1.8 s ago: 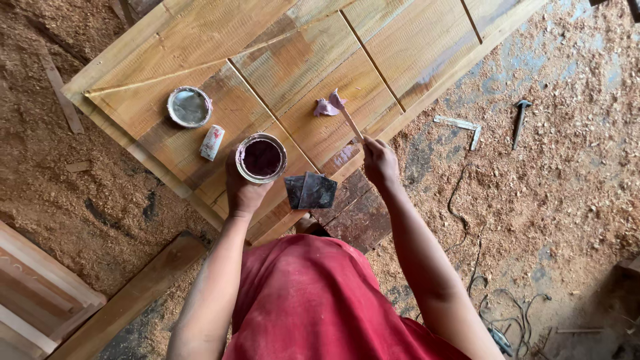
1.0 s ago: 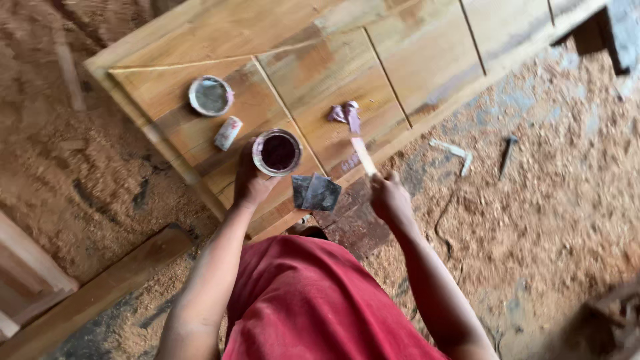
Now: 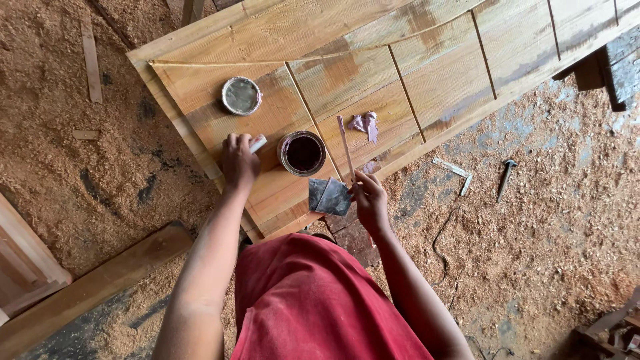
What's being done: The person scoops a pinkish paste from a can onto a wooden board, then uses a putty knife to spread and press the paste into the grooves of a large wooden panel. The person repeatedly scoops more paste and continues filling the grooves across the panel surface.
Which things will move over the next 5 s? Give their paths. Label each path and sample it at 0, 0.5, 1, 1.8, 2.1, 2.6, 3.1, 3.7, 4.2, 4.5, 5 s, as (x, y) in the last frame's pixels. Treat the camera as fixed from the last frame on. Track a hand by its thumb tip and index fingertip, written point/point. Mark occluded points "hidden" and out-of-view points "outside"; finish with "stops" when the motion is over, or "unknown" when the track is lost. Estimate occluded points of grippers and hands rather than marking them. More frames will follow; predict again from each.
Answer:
small white and red hardener tube: (256, 145) (247, 147) (263, 184) (328, 225) (336, 214) (352, 228) (355, 225) (356, 226) (350, 229) stops
flat wooden mixing stick: (351, 170) (346, 185) (361, 199) (438, 244) (434, 244) (432, 251) (433, 246) (430, 243) (428, 244) (419, 243) (415, 242)
left hand: (247, 148)/(247, 140) (254, 149)/(248, 147) (268, 190)/(267, 179) (332, 228)/(338, 221) (335, 222)/(345, 218) (354, 228)/(360, 228) (350, 227)/(360, 224) (355, 228)/(361, 219) (342, 224)/(347, 231) (347, 228)/(348, 234) (347, 226)/(349, 231)
right hand: (355, 184)/(353, 171) (352, 194)/(344, 186) (376, 212)/(373, 197) (450, 255)/(451, 236) (444, 256)/(444, 238) (448, 266)/(445, 244) (453, 263)/(452, 241) (449, 259)/(449, 236) (445, 259)/(443, 237) (434, 256)/(431, 235) (430, 256)/(426, 233)

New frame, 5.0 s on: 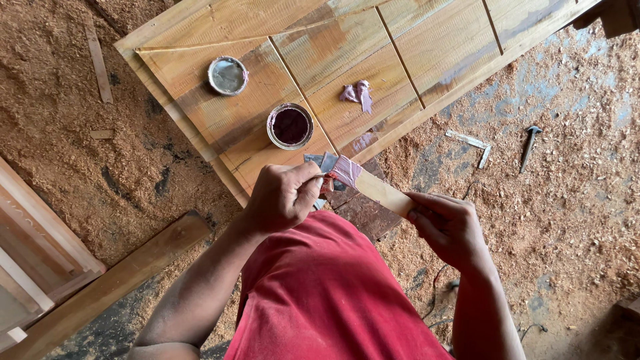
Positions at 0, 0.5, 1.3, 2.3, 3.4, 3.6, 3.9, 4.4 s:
round metal can lid: (227, 75) (227, 75) (227, 75) (220, 82) (265, 100) (273, 110) (275, 112) (270, 119)
small white and red hardener tube: (324, 181) (323, 178) (264, 126) (220, 92) stops
flat wooden mixing stick: (396, 201) (389, 200) (388, 172) (360, 111) (358, 106) (365, 113) (359, 117) (355, 103)
left hand: (317, 176)/(321, 183) (314, 173)/(311, 179) (260, 127)/(264, 115) (234, 96)/(202, 56) (269, 114)/(249, 79) (275, 132)/(256, 90) (278, 136)/(260, 97) (261, 118)/(243, 91)
right hand: (411, 214)/(408, 192) (402, 213)/(396, 197) (392, 181)/(389, 179) (364, 120)/(363, 112) (360, 113)/(355, 110) (360, 112)/(355, 110) (360, 112)/(353, 107) (362, 110)/(359, 107)

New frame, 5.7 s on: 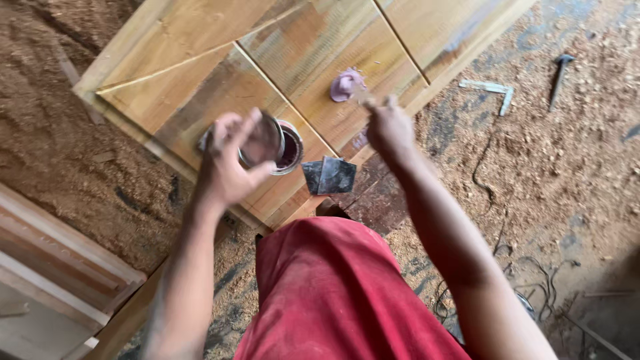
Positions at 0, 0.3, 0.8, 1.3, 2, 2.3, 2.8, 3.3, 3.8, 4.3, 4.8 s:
metal can of filler: (280, 148) (280, 148) (280, 148) (280, 148) (279, 149) (264, 146) (142, 104) (133, 84) stops
round metal can lid: (259, 140) (272, 155) (274, 152) (274, 152) (278, 151) (262, 146) (123, 103) (112, 86) stops
small white and red hardener tube: (205, 140) (205, 140) (205, 140) (211, 138) (284, 156) (263, 150) (122, 106) (110, 89) stops
flat wooden mixing stick: (372, 106) (372, 112) (368, 122) (359, 116) (358, 130) (354, 126) (360, 122) (344, 116) (365, 114) (359, 119) (363, 121)
left hand: (268, 163)/(249, 108) (283, 180)/(273, 136) (260, 160)/(230, 126) (221, 147)/(201, 136) (297, 176)/(272, 128) (277, 165)/(248, 117) (163, 118)/(83, 78) (239, 120)/(212, 105) (231, 108)/(203, 97) stops
right hand: (377, 117)/(370, 111) (372, 122)/(367, 118) (370, 123)/(362, 114) (371, 125)/(365, 115) (371, 126)/(361, 121) (368, 131)/(358, 122) (358, 130)/(348, 121) (355, 120)/(348, 114) (355, 116)/(343, 105) (361, 128)/(353, 118) (366, 126)/(359, 117)

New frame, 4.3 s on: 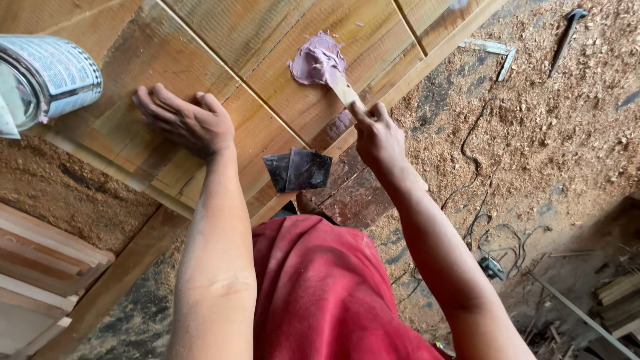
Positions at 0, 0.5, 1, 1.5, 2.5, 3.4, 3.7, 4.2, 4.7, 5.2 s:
flat wooden mixing stick: (358, 106) (364, 109) (365, 90) (337, 118) (360, 113) (347, 114) (336, 104) (362, 83) (379, 100) (367, 107)
right hand: (360, 118)/(350, 104) (366, 116)/(357, 103) (366, 104)/(355, 95) (347, 119)/(337, 110) (356, 115)/(344, 106) (354, 115)/(343, 102) (351, 103)/(340, 91) (362, 98)/(352, 85) (383, 111)/(379, 94) (367, 114)/(367, 95)

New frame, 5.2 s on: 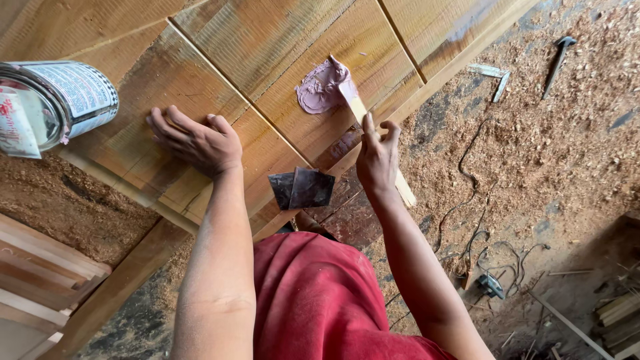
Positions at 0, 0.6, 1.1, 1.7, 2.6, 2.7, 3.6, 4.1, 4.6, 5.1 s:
flat wooden mixing stick: (368, 125) (377, 112) (362, 107) (367, 130) outside outside outside stops
dark metal scraper blade: (311, 188) (311, 188) (311, 188) (311, 188) hidden hidden (330, 177) (352, 179) (332, 137) (340, 170)
dark metal scraper blade: (281, 189) (281, 189) (281, 189) (281, 189) (281, 189) (281, 189) (281, 189) (296, 201) (327, 260) (327, 258)
left hand: (206, 115)/(166, 103) (209, 114)/(169, 102) (208, 115)/(166, 104) (210, 114)/(166, 104) (50, 174)/outside (45, 159)/outside (301, 205)/(293, 205) (284, 194)/(277, 196) (297, 243)/(311, 221) (315, 234)/(326, 220)
right hand: (369, 133)/(369, 114) (382, 131)/(388, 109) (363, 135)/(365, 109) (365, 147)/(371, 118) (53, 114)/(34, 83) (52, 113)/(30, 82) (323, 178)/(351, 162) (352, 177)/(347, 163) (344, 128)/(326, 130) (360, 149)/(346, 152)

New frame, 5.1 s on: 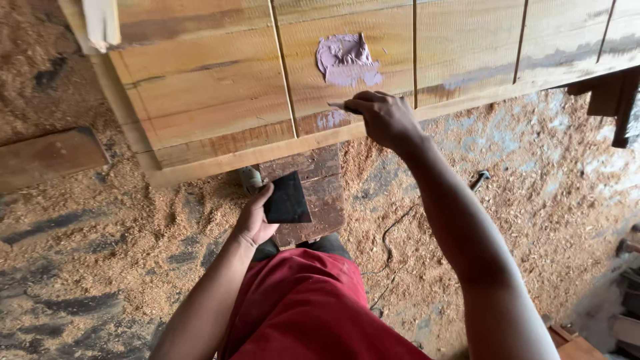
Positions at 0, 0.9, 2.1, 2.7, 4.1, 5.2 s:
dark metal scraper blade: (345, 106) (344, 109) (387, 119) (349, 129) (244, 119) (236, 138)
dark metal scraper blade: (287, 200) (304, 212) (327, 199) (322, 213) (213, 207) (204, 212)
left hand: (271, 186)/(285, 182) (281, 199)/(292, 193) (306, 192)/(316, 185) (307, 200)/(315, 194) (203, 198)/(208, 171) (194, 203)/(206, 183)
right hand: (364, 103)/(347, 105) (352, 131)/(343, 111) (393, 115)/(379, 111) (361, 129)/(348, 121) (257, 124)/(246, 116) (249, 143)/(240, 126)

